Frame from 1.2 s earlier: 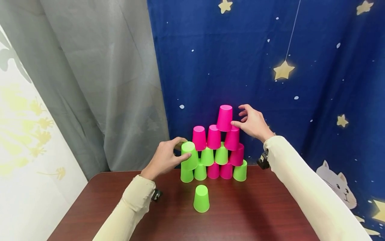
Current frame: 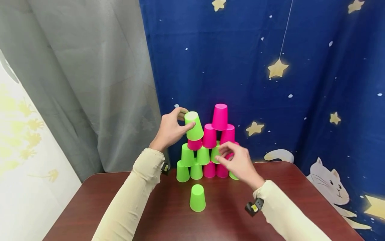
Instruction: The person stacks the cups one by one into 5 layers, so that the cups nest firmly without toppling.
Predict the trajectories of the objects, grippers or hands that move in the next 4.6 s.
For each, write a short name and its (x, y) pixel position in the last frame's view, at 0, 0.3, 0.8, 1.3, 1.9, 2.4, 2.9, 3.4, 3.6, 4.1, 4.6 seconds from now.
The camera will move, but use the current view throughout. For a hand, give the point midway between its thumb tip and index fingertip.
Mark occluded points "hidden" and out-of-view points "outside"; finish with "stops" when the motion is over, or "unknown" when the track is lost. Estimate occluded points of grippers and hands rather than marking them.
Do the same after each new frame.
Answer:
green plastic cup: (194, 126) (197, 119) stops
green plastic cup: (197, 198) (197, 198) (197, 198) (197, 198) (197, 198) (197, 198) (197, 199) (199, 192) (201, 184) (204, 158) (208, 127)
left hand: (188, 119) (191, 112) (194, 111) (194, 111) (183, 116) (174, 135) (175, 169) (176, 190) (177, 192) (177, 195) (179, 199)
right hand: (214, 155) (202, 174) (198, 186) (197, 190) (195, 192) (194, 193) (193, 194) (195, 187) (196, 177) (201, 151) (206, 118)

